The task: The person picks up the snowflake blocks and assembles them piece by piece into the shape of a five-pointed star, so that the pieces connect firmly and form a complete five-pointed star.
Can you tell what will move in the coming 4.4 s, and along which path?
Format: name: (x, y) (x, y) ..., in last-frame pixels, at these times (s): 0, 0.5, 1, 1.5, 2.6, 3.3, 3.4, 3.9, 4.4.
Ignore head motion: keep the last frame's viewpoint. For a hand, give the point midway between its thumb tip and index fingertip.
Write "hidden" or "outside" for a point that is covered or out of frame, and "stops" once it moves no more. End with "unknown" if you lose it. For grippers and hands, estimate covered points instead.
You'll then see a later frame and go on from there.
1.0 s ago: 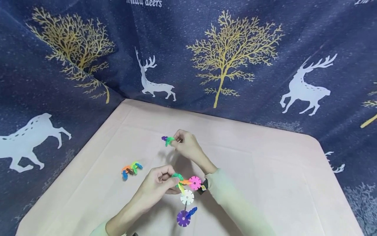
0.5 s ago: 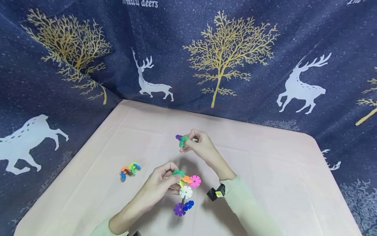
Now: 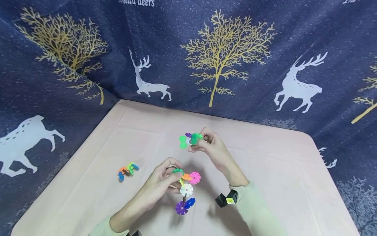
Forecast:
multicoloured snowflake block chain: (186, 190) (189, 190) (190, 187) (191, 186) (194, 185) (194, 183) stops
purple and green snowflake block cluster: (193, 138) (204, 145) (205, 147) (211, 155) (215, 163) stops
left hand: (182, 173) (185, 173) (188, 171) (193, 174) (197, 173) (199, 170) stops
right hand: (198, 143) (206, 145) (206, 148) (213, 154) (219, 161) (221, 159) (220, 159) (219, 160) (221, 162)

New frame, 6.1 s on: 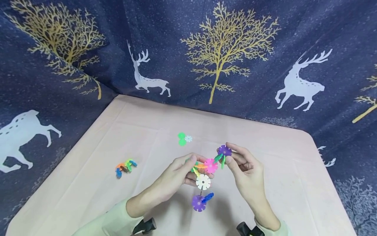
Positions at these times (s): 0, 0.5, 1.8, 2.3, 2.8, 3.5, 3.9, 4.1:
yellow, green and blue snowflake block cluster: (131, 164) (131, 164) (131, 164) (131, 164) (131, 164) (133, 163) (139, 167) (145, 166)
left hand: (203, 160) (203, 160) (189, 167) (178, 168) (158, 167) (135, 166) (140, 167) (145, 165)

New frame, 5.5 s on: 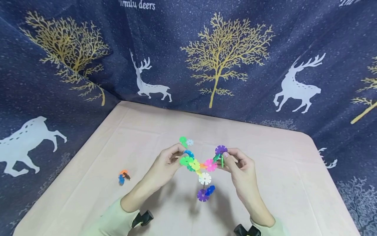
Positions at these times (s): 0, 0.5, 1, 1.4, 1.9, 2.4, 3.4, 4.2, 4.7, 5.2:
multicoloured snowflake block chain: (204, 178) (204, 175) (198, 178) (193, 178) (195, 165) (202, 140) (204, 129) (202, 133) (196, 157) (196, 180)
purple and green snowflake block cluster: (220, 153) (221, 153) (220, 163) (217, 167) (221, 161) (228, 150) (228, 146) (226, 147) (222, 151) (208, 156)
yellow, green and blue snowflake block cluster: (190, 161) (192, 160) (192, 159) (190, 155) (186, 144) (177, 139) (202, 151) (171, 177) (165, 177) hidden
left hand: (188, 158) (190, 160) (190, 158) (188, 155) (184, 147) (174, 139) (200, 152) (173, 171) (179, 143) (193, 170)
right hand: (222, 154) (224, 153) (220, 164) (217, 169) (221, 163) (229, 151) (227, 147) (225, 149) (223, 152) (211, 155)

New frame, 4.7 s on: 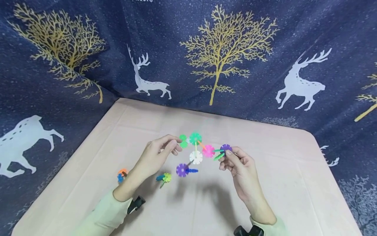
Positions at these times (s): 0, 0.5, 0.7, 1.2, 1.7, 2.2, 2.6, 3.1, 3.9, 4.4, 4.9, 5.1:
multicoloured snowflake block chain: (196, 157) (197, 181) (198, 185) (192, 179) (189, 172) (192, 168) (200, 168) (202, 178) (198, 181) (199, 182) (196, 180) (194, 179)
purple and green snowflake block cluster: (223, 151) (208, 156) (203, 158) (187, 153) (178, 148) (183, 141) (186, 141) (181, 155) (184, 154) (186, 158) (184, 155) (183, 154)
white snowflake block: (189, 140) (189, 140) (189, 140) (189, 140) (188, 142) (201, 140) (203, 150) (198, 159) (200, 158) (201, 161) (197, 162) (196, 161)
left hand: (179, 143) (194, 171) (193, 177) (184, 175) (180, 171) (184, 163) (190, 162) (191, 156) (185, 154) (184, 157) (183, 153) (182, 151)
right hand: (225, 152) (212, 155) (207, 155) (192, 137) (190, 144) (203, 141) (205, 153) (201, 162) (200, 163) (199, 166) (196, 167) (195, 165)

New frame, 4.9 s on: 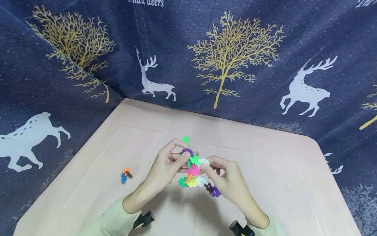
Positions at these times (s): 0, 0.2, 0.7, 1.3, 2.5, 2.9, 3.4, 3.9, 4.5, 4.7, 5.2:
multicoloured snowflake block chain: (201, 181) (199, 180) (179, 177) (172, 180) (187, 186) (193, 187) (197, 188) (201, 188) (204, 187) (205, 186) (207, 183)
purple and green snowflake block cluster: (190, 156) (188, 155) (168, 152) (160, 154) (182, 156) (189, 155) (189, 155) (192, 158) (193, 158) stops
yellow, green and blue snowflake block cluster: (171, 182) (171, 182) hidden hidden (209, 166) (218, 168) (219, 165) (220, 165) (222, 165) (223, 165) (224, 161)
white snowflake block: (204, 163) (202, 162) (181, 159) (173, 160) (192, 166) (200, 164) (203, 165) (205, 166) (207, 166) (208, 165) (210, 162)
left hand: (189, 154) (188, 152) (168, 149) (158, 150) (181, 153) (188, 152) (197, 156) (201, 163) (204, 164) (204, 163) (206, 161)
right hand: (201, 168) (201, 167) (190, 162) (165, 186) (206, 171) (216, 171) (216, 168) (219, 163) (221, 162) (221, 162) (223, 158)

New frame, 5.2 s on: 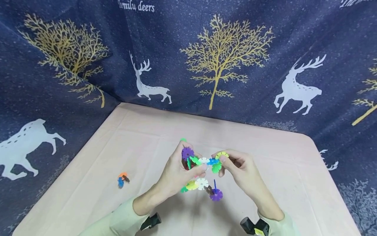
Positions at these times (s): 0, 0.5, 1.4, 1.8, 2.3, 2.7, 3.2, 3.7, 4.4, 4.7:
multicoloured snowflake block chain: (201, 184) (201, 186) (198, 183) (186, 180) (178, 177) (182, 172) (187, 172) (196, 178) (204, 179) (204, 179)
purple and green snowflake block cluster: (188, 157) (188, 156) (185, 154) (172, 152) (154, 156) (156, 169) (161, 173) (168, 183) (176, 179) (179, 179)
yellow, green and blue snowflake block cluster: (217, 161) (218, 157) (214, 153) (200, 155) (177, 145) (173, 142) (173, 144) (178, 152) (185, 150) (187, 152)
white snowflake block: (203, 163) (204, 162) (201, 159) (186, 158) (169, 155) (167, 156) (171, 158) (178, 169) (187, 166) (189, 166)
green snowflake block: (182, 148) (182, 148) (182, 148) (182, 148) (184, 148) (184, 148) (192, 149) (199, 146) (205, 155) (204, 157)
left hand: (200, 161) (198, 155) (194, 156) (179, 154) (163, 157) (163, 158) (169, 159) (182, 157) (191, 153) (191, 155)
right hand: (217, 158) (217, 154) (213, 150) (209, 142) (187, 147) (181, 153) (189, 152) (197, 149) (204, 158) (204, 161)

